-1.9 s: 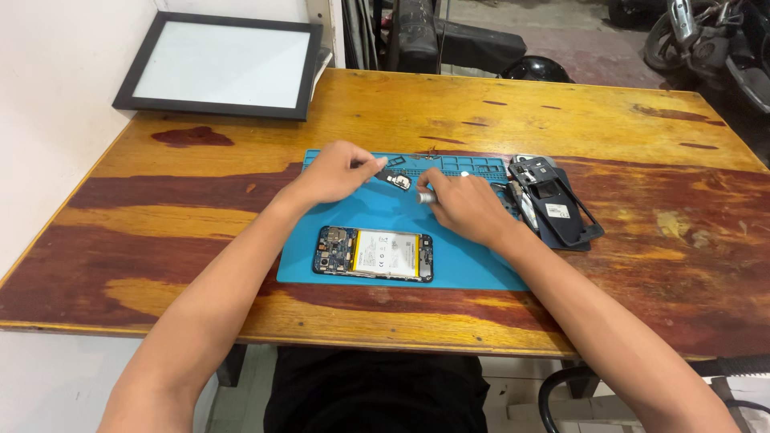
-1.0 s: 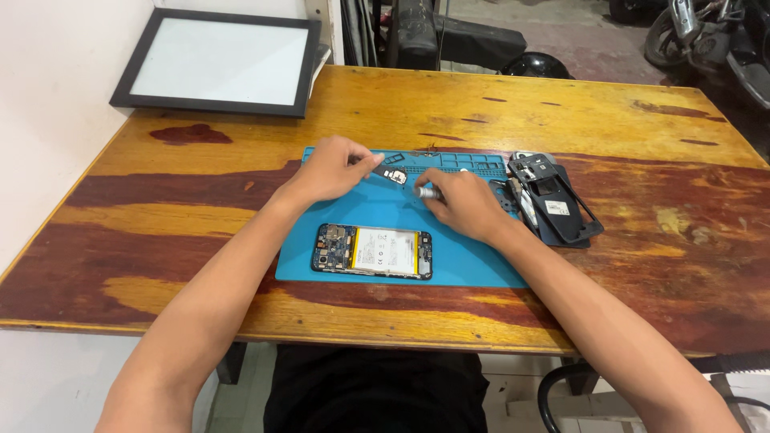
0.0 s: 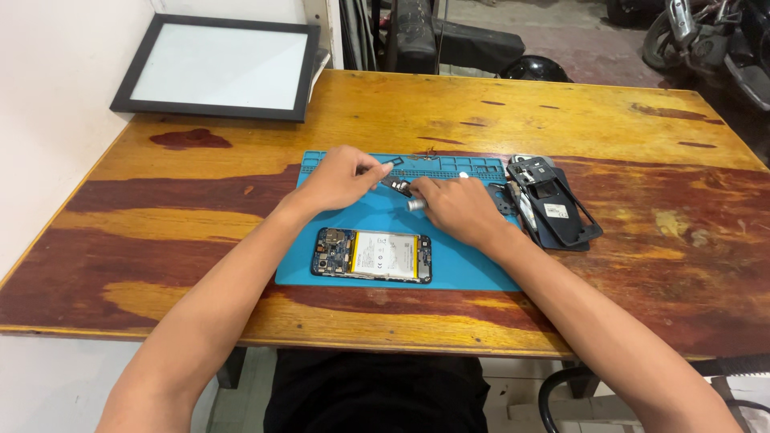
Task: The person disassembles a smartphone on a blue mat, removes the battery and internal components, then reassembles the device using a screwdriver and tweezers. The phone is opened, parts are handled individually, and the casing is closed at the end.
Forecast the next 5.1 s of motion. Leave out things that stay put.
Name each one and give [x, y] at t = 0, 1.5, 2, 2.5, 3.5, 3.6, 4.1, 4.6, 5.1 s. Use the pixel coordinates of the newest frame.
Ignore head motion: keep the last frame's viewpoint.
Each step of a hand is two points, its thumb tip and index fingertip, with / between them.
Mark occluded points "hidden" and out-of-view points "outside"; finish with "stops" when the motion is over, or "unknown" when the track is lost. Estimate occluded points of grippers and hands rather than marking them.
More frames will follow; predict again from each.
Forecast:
small black phone speaker module: [397, 185] [389, 180] [384, 168] [391, 161] [391, 162] [391, 163] [389, 165] [385, 166] [351, 164]
silver precision screwdriver: [422, 204] [435, 196] [443, 185] [452, 175] [452, 179] stops
left hand: [390, 168]/[375, 187] [384, 162]/[376, 169] [376, 156]/[376, 157] [386, 171]/[386, 159] [388, 165]/[385, 156] [390, 165]/[385, 158] [387, 165]/[380, 162] [380, 171]/[376, 165] [344, 166]/[345, 160]
right hand: [419, 200]/[418, 188] [426, 204]/[418, 187] [438, 192]/[428, 180] [447, 179]/[437, 165] [447, 185]/[436, 171] stops

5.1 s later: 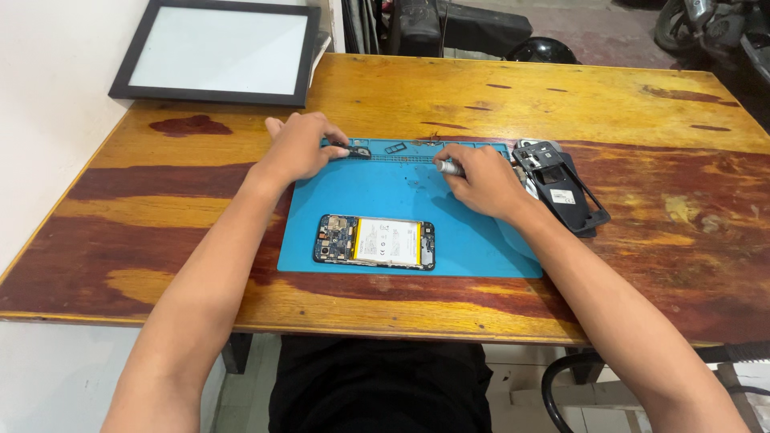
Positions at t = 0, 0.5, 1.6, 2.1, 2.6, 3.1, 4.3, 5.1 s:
small black phone speaker module: [353, 152] [395, 161] [400, 169] [414, 177] [381, 172] [415, 175] [387, 166] [401, 159]
left hand: [346, 153]/[347, 147] [389, 167]/[386, 162] [396, 180]/[392, 169] [409, 188]/[408, 177] [373, 177]/[377, 167] [411, 186]/[408, 174] [379, 172]/[381, 162] [395, 168]/[395, 158]

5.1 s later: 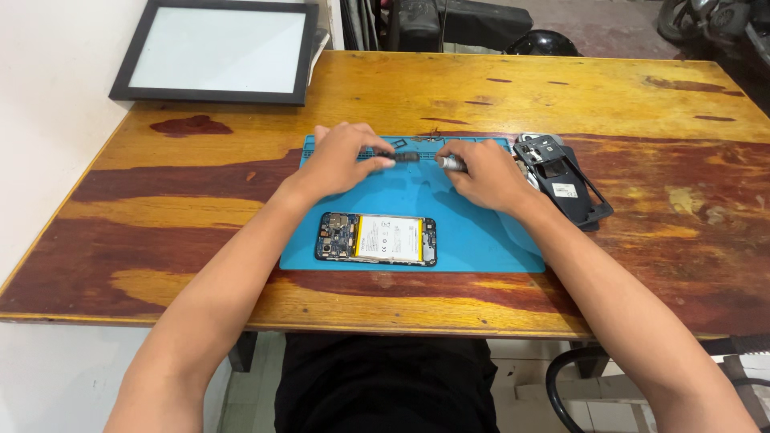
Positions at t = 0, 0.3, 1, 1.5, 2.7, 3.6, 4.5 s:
small black phone speaker module: [399, 156] [397, 166] [399, 154] [361, 151] [383, 164] [404, 172] [404, 180]
silver precision screwdriver: [457, 164] [457, 163] [456, 165] [456, 165] [456, 166] [437, 176] [440, 175]
left hand: [393, 165]/[393, 155] [390, 176]/[389, 165] [393, 165]/[390, 156] [352, 159]/[354, 150] [376, 172]/[374, 161] [393, 167]/[393, 172] [401, 175]/[397, 183]
right hand: [450, 171]/[438, 159] [449, 172]/[439, 159] [449, 172]/[438, 160] [448, 173]/[438, 161] [450, 174]/[440, 161] [412, 194]/[413, 161] [415, 183]/[414, 174]

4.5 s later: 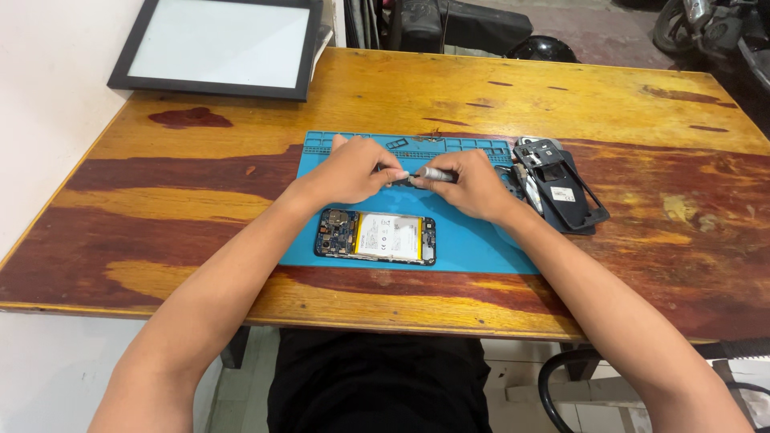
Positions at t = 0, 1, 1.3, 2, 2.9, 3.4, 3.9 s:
small black phone speaker module: [407, 180] [383, 149] [382, 152] [389, 156] [402, 156] stops
silver precision screwdriver: [443, 176] [457, 162] [448, 169] [477, 124] [468, 132] [461, 140] [463, 142]
left hand: [404, 175]/[400, 183] [373, 148]/[372, 150] [375, 153]/[372, 157] [405, 168]/[404, 162] [415, 144]/[412, 164] [417, 143]/[413, 167] [421, 168]/[408, 171]
right hand: [418, 183]/[417, 175] [438, 167]/[450, 169] [432, 178]/[433, 172] [465, 129]/[464, 126] [465, 128]/[489, 103] [456, 137]/[481, 119] [455, 136]/[464, 114]

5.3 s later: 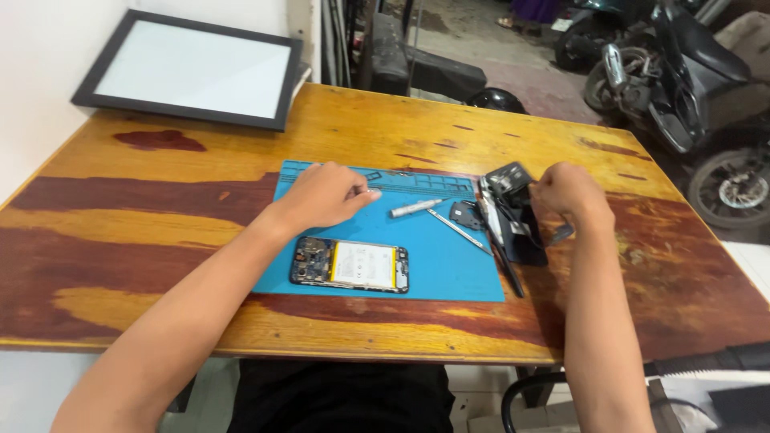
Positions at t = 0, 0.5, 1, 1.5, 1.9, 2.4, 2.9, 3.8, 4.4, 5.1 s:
black plastic phone midframe: [529, 206] [405, 203] [375, 159] [399, 163] [410, 186] [420, 203] [416, 204] [382, 131] [420, 153] [393, 146]
black cleaning brush: [505, 261] [505, 261] [502, 261] [500, 246] [441, 172] [433, 188] [439, 187] [493, 143] [445, 170] [408, 197]
left hand: [376, 198]/[355, 204] [393, 193]/[393, 175] [349, 173]/[371, 168] [366, 182]/[384, 181] [368, 192]/[388, 192] [373, 205]/[398, 207] [375, 200]/[392, 200] [352, 132]/[359, 141] [379, 153]/[384, 172] [361, 154]/[362, 166]
right hand: [545, 188]/[542, 187] [424, 188]/[421, 176] [480, 219]/[496, 221] [478, 225]/[489, 222] [444, 177]/[440, 170] [427, 189]/[425, 185] [436, 186]/[440, 188] [472, 151]/[481, 156] [426, 171]/[418, 187] [402, 198]/[407, 216]

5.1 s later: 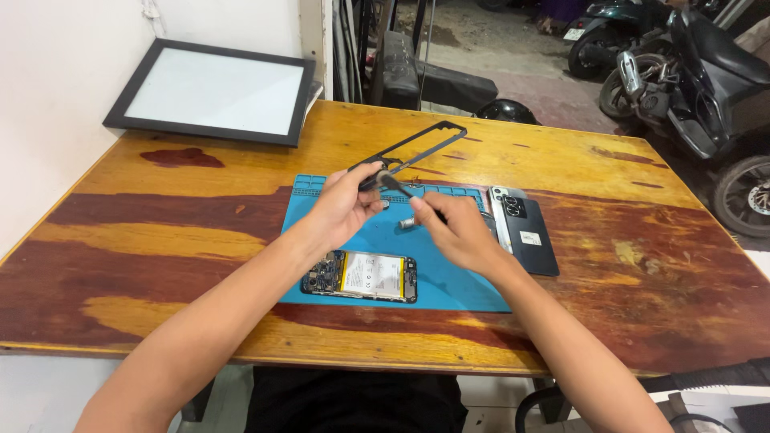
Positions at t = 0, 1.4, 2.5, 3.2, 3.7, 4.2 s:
black plastic phone midframe: [407, 154] [398, 143] [410, 150] [431, 172] [432, 175] [433, 159]
black cleaning brush: [421, 203] [483, 163] [485, 160] [436, 191] [434, 197] [435, 210]
left hand: [376, 162]/[377, 174] [376, 156]/[365, 149] [392, 163]/[375, 151] [411, 190]/[400, 172] [403, 190]/[400, 176] [390, 166]/[381, 167]
right hand: [415, 204]/[420, 222] [477, 159]/[489, 188] [479, 156]/[484, 184] [427, 189]/[450, 204] [425, 192]/[447, 209] [418, 209]/[448, 220]

